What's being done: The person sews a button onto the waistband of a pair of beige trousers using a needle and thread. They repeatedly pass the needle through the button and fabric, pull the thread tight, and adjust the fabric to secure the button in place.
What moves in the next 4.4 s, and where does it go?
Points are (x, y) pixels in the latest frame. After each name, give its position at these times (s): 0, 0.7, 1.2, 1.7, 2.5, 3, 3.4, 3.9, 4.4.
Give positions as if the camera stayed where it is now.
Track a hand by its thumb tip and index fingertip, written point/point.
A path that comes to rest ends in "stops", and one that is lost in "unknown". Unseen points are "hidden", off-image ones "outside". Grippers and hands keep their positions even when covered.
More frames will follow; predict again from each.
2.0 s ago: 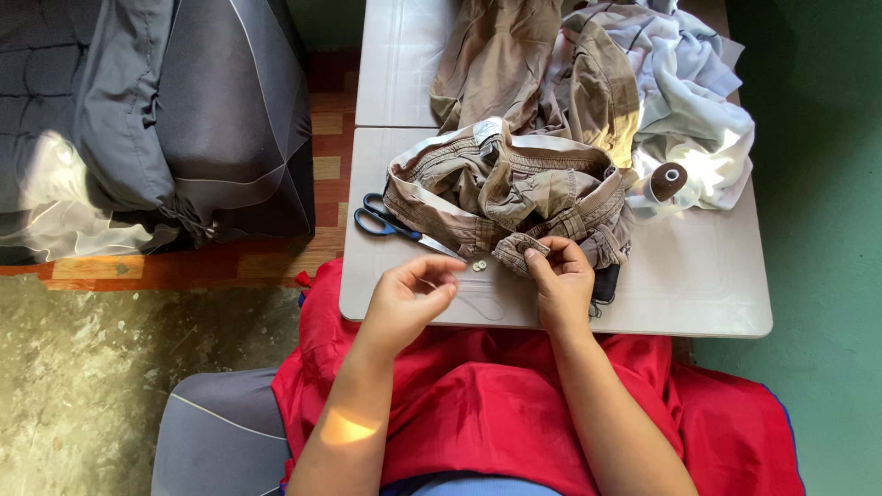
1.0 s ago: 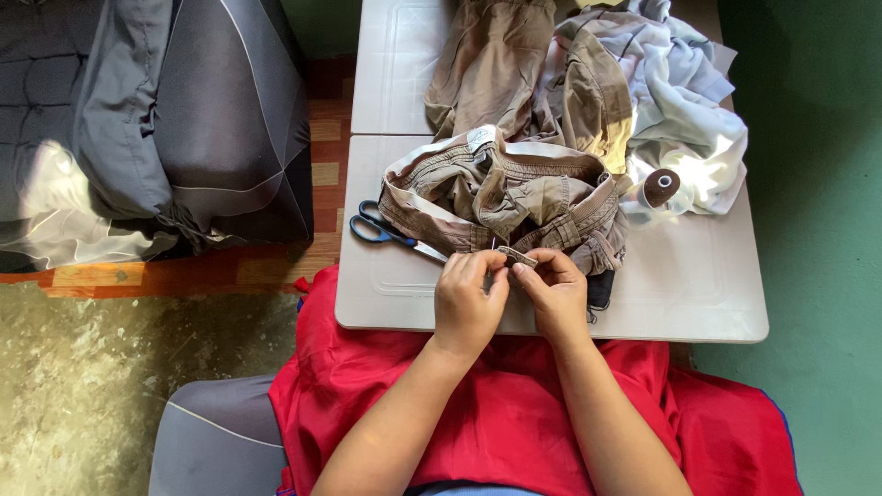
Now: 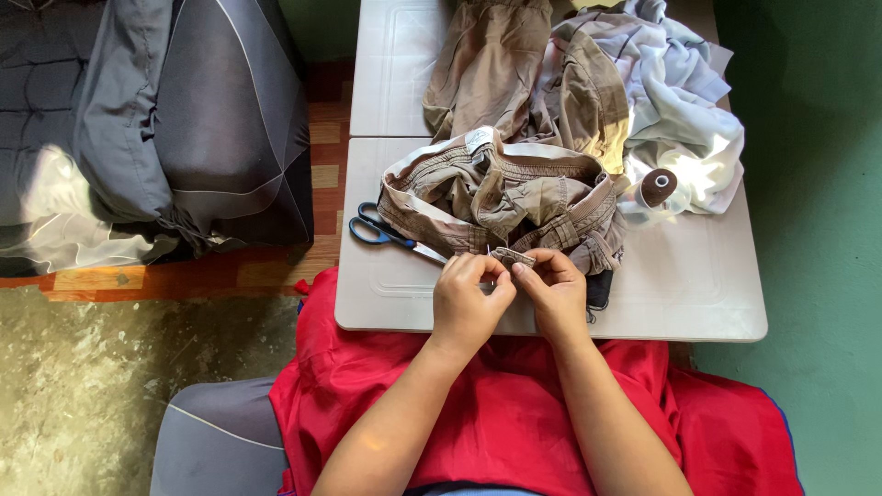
sewing needle with thread: (488, 252) (496, 258) (496, 257) (495, 260) (485, 260) (499, 247) (495, 245) (505, 259) (506, 271)
left hand: (505, 275)/(499, 276) (506, 287)/(501, 283) (498, 283)/(498, 278) (497, 285)/(498, 287) (469, 269)/(475, 259) (503, 274)/(505, 264) (502, 273)/(506, 258) (501, 283)/(502, 278) (496, 281)/(500, 278)

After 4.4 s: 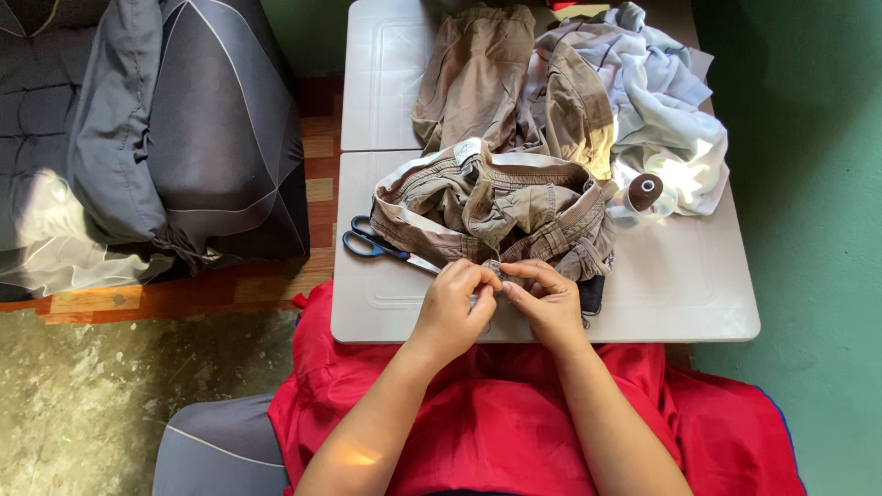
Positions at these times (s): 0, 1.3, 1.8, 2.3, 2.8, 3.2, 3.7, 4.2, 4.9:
sewing needle with thread: (498, 280) (492, 278) (488, 257) (495, 274) (481, 268) (458, 267) (500, 280) (499, 284) (508, 281)
left hand: (488, 290)/(492, 287) (480, 289)/(483, 283) (497, 292)/(493, 276) (486, 292)/(488, 287) (489, 295)/(491, 286) (461, 277)/(457, 262) (487, 291)/(489, 282) (492, 297)/(492, 288) (501, 297)/(499, 297)
right hand: (505, 289)/(505, 269) (508, 288)/(513, 268) (509, 286)/(512, 267) (503, 292)/(503, 273) (512, 287)/(512, 266) (520, 277)/(523, 257) (519, 278)/(522, 257) (516, 281)/(520, 262) (516, 283)/(534, 268)

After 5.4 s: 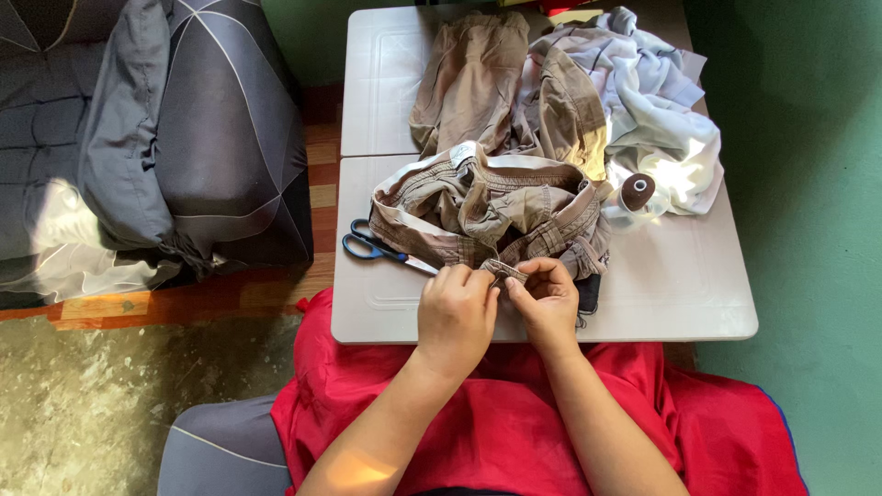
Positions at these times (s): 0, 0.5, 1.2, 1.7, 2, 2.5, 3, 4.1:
sewing needle with thread: (498, 280) (494, 280) (502, 277) (508, 276) (510, 275) (502, 270) (508, 272) (576, 220)
left hand: (495, 290)/(490, 284) (487, 290)/(484, 291) (501, 284)/(496, 277) (496, 283)/(495, 270) (493, 286)/(494, 276) (489, 281)/(490, 273) (491, 287)/(494, 280) (482, 274)/(483, 268)
right hand: (510, 282)/(523, 268) (507, 284)/(522, 272) (525, 265)/(518, 260) (520, 269)/(517, 265) (522, 261)/(520, 261) (514, 262)/(509, 260) (520, 254)/(515, 257) (600, 203)/(595, 200)

